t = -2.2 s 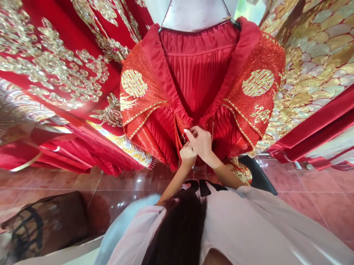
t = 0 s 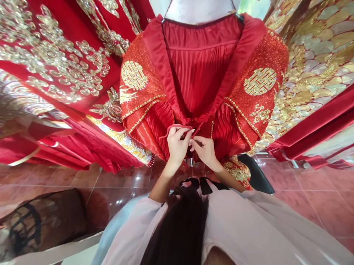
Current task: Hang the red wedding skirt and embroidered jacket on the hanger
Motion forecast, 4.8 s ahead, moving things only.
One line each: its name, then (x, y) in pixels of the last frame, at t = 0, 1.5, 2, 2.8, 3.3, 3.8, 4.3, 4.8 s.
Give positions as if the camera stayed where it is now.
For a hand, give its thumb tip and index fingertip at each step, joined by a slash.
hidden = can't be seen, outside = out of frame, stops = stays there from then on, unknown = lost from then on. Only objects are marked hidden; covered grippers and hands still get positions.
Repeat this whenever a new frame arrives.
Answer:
red pleated wedding skirt: (200, 103) (196, 106) (194, 105) (195, 112) (194, 106) stops
left hand: (191, 131)/(191, 132) (185, 122)/(180, 126) (136, 85)/(134, 86) (196, 93)/(195, 90) (161, 83)/(163, 86) (198, 68)/(196, 74) (196, 79)/(198, 80) (183, 79)/(182, 80)
right hand: (190, 140)/(189, 146) (224, 120)/(220, 125) (256, 96)/(251, 97) (211, 80)/(217, 92) (221, 94)/(222, 91) (199, 58)/(193, 65) (201, 70)/(194, 76) (217, 67)/(216, 73)

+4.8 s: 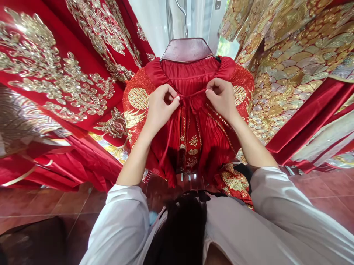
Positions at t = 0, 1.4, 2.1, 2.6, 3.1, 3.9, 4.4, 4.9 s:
red pleated wedding skirt: (188, 121) (189, 121) (189, 115) (194, 112) (192, 107) stops
red gold-embroidered jacket: (235, 183) (235, 183) (235, 183) (235, 183) (235, 183) (231, 178) (162, 181) (155, 162)
left hand: (177, 99)/(177, 100) (180, 97)/(174, 97) (155, 63)/(143, 80) (146, 67)/(132, 85) (175, 132)/(165, 124) (226, 185)/(216, 181) unknown
right hand: (204, 90)/(204, 94) (207, 101)/(212, 88) (243, 63)/(247, 78) unknown

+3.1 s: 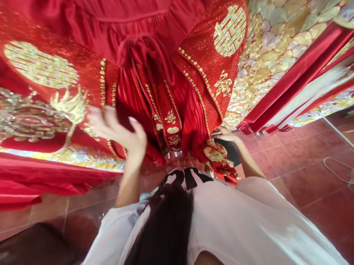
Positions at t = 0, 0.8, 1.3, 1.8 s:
red gold-embroidered jacket: (218, 158) (214, 163) (129, 190) (104, 177)
left hand: (140, 117)/(120, 107) (210, 174)/(198, 169) unknown
right hand: (214, 134)/(212, 129) (221, 180)/(225, 165) (153, 143)/(148, 135) unknown

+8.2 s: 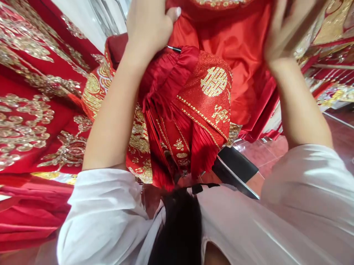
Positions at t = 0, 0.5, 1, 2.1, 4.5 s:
red pleated wedding skirt: (185, 114) (183, 114) (165, 159) stops
red gold-embroidered jacket: (221, 48) (165, 88) (154, 114) (160, 112) (156, 111)
left hand: (172, 12)/outside (200, 93)/(205, 65) (169, 140)/(178, 138) (109, 99)/(74, 91) (169, 171)/(165, 165)

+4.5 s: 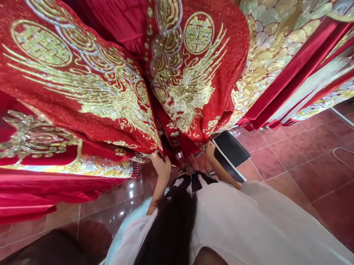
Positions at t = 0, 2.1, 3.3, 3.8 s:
red gold-embroidered jacket: (149, 88) (159, 89) (160, 95) (159, 94)
right hand: (208, 137)/(206, 142) (193, 142)/(194, 143) (179, 151)/(181, 145) (179, 151)/(180, 144)

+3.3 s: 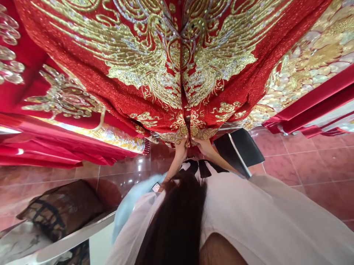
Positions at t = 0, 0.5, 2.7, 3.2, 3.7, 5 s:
red gold-embroidered jacket: (183, 74) (182, 72) (183, 65) (183, 62) hidden (171, 55)
right hand: (191, 139)/(194, 133) (191, 138)/(193, 132) (187, 129)/(188, 131) (181, 43)/(189, 50) (205, 8)/(204, 24) outside

